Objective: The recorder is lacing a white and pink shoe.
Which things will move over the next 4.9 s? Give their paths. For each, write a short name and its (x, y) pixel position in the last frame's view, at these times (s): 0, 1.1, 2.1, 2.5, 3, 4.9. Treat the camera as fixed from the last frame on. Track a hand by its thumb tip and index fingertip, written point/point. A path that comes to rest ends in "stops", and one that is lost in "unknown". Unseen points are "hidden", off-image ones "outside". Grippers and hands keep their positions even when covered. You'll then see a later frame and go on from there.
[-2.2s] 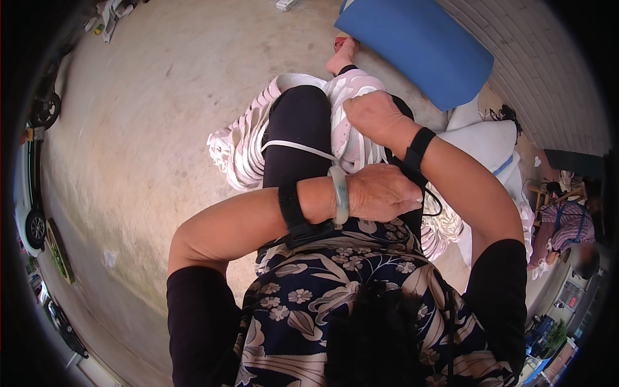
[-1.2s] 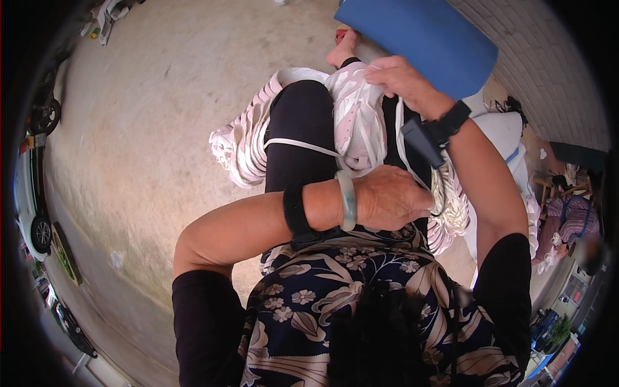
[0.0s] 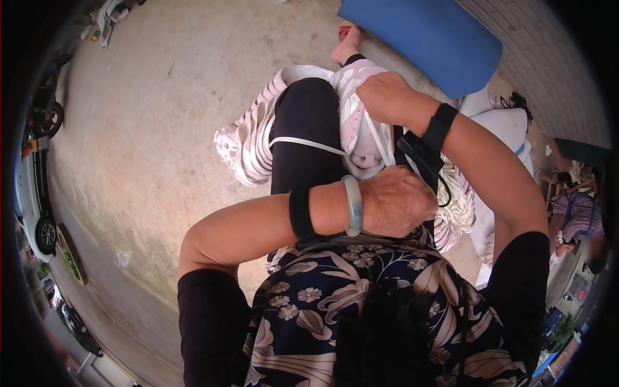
white shoelace: (378, 140) (402, 161) (416, 154) (415, 152) (427, 160) (397, 165)
left hand: (419, 220)/(416, 212) (417, 213)/(416, 208) (413, 212)/(411, 208) (428, 219)/(418, 216) (462, 235)/(441, 249) (448, 270)/(446, 263)
right hand: (368, 102)/(366, 97) (381, 112)/(383, 107) (399, 100)/(398, 100) (371, 88)/(391, 97) (371, 87)/(389, 96) (389, 150)/(384, 134)

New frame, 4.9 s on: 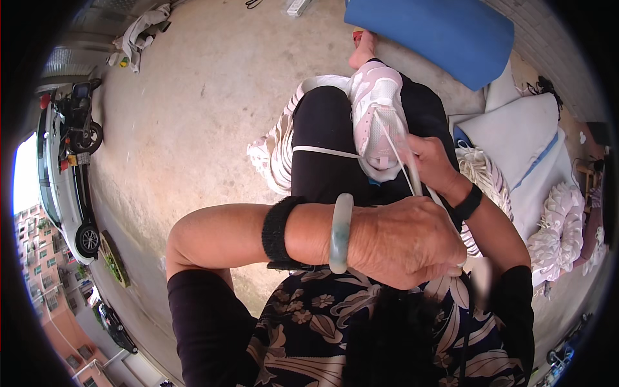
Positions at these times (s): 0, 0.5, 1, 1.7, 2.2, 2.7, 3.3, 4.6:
white shoelace: (401, 163) (404, 169) (463, 178) (470, 157) (461, 167) (391, 114) (382, 116) (375, 115)
left hand: (449, 272)/(446, 263) (440, 279)/(433, 269) (412, 288)/(395, 264) (422, 298)/(397, 273) (422, 277)/(413, 267) (230, 136)/(237, 121) (347, 130)/(355, 118) (185, 143)/(188, 136)
right hand: (403, 149)/(397, 134) (378, 127)/(371, 122) (491, 146)/(478, 136) (492, 198)/(473, 196) (512, 233)/(482, 228) (497, 167)/(494, 166) (407, 133)/(404, 126) (539, 189)/(540, 183)

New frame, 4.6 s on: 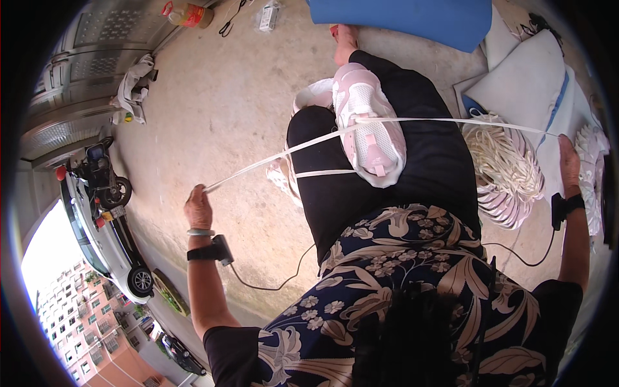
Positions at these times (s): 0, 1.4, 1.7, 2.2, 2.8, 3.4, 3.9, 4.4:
left hand: (202, 192)/(203, 186) (329, 119)/(337, 129) (330, 128)/(335, 129) (338, 136)/(341, 143) (339, 135)/(343, 145) (339, 133)/(342, 143) (343, 125)/(345, 133) (347, 125)/(346, 134)
right hand: (563, 143)/(562, 137) (393, 105)/(393, 109) (394, 109)/(395, 106) (393, 119)/(397, 115) (391, 112)/(397, 110) (387, 118)/(388, 113) (383, 131)/(381, 126) (375, 141)/(362, 121)

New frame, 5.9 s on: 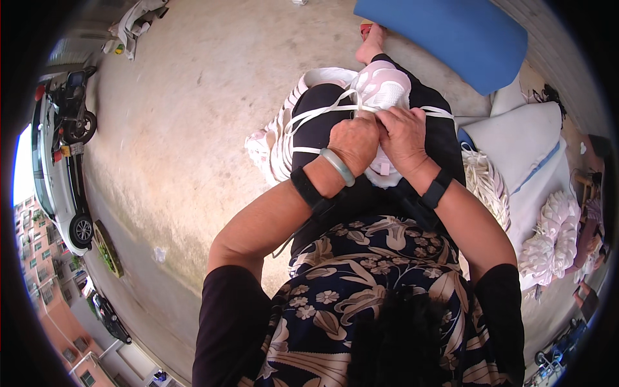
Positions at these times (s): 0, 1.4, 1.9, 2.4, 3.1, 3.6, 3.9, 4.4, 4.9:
white and pink shoe: (383, 111) (390, 124) stops
white shoelace: (368, 108) (392, 116) (393, 115) (393, 116) (392, 115) (386, 116) (388, 117) (392, 115) (402, 113)
left hand: (371, 127)/(366, 123) (373, 129)/(372, 115) (370, 109)/(367, 108) (372, 126)/(376, 129) (366, 122)/(368, 114) (364, 117)/(370, 118) (366, 112)/(371, 116) (374, 117)/(378, 113) (387, 130)/(392, 125)
right hand: (378, 124)/(380, 123) (485, 204)/(486, 207) unknown

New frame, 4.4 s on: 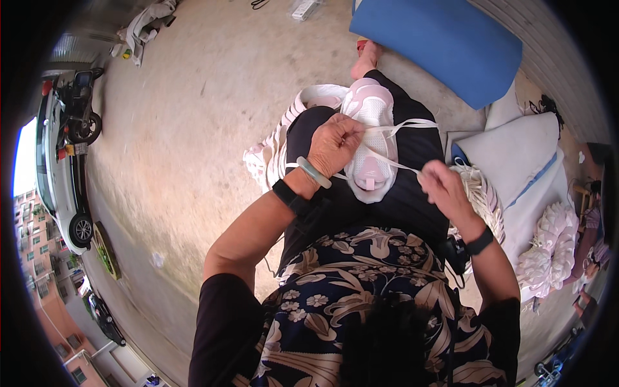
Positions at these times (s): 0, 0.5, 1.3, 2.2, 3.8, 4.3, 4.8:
white shoelace: (375, 133) (386, 130) (395, 129) (373, 136) (365, 150) (371, 141) (366, 139)
left hand: (359, 135)/(362, 131) (371, 147)/(376, 142) (381, 148)/(384, 138) (330, 156)/(334, 137) (285, 190)/(287, 189) (298, 164)/(295, 162) (298, 158)/(295, 154)
right hand: (419, 178)/(427, 180) (386, 156)/(394, 137) (393, 149)/(392, 130) (394, 131)/(395, 123) (390, 152)/(393, 141) (397, 163)/(403, 150) (399, 165)/(404, 150)

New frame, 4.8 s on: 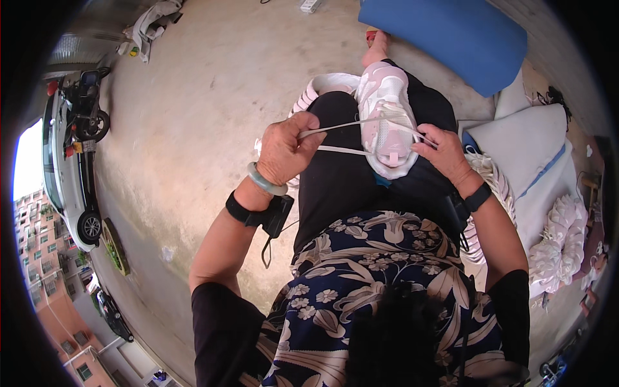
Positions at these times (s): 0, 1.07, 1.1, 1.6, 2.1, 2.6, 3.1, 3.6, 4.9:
white shoelace: (383, 118) (389, 110) (388, 110) (392, 114) (405, 111) (396, 112) (398, 111) (386, 115) (385, 115)
left hand: (317, 135)/(313, 131) (355, 192)/(342, 189) (358, 201)/(347, 199) (378, 225)/(377, 221) (298, 173)/(294, 176) (215, 140)/(214, 141) (146, 148)/(145, 149) (312, 153)/(311, 160) (259, 112)/(262, 115)
right hand: (416, 146)/(420, 131) (411, 118)/(411, 111) (406, 122)/(406, 113) (395, 111)/(393, 108) (423, 57)/(411, 50) (538, 152)/(537, 151) (561, 177)/(560, 167) (454, 145)/(451, 147) (409, 121)/(411, 121)

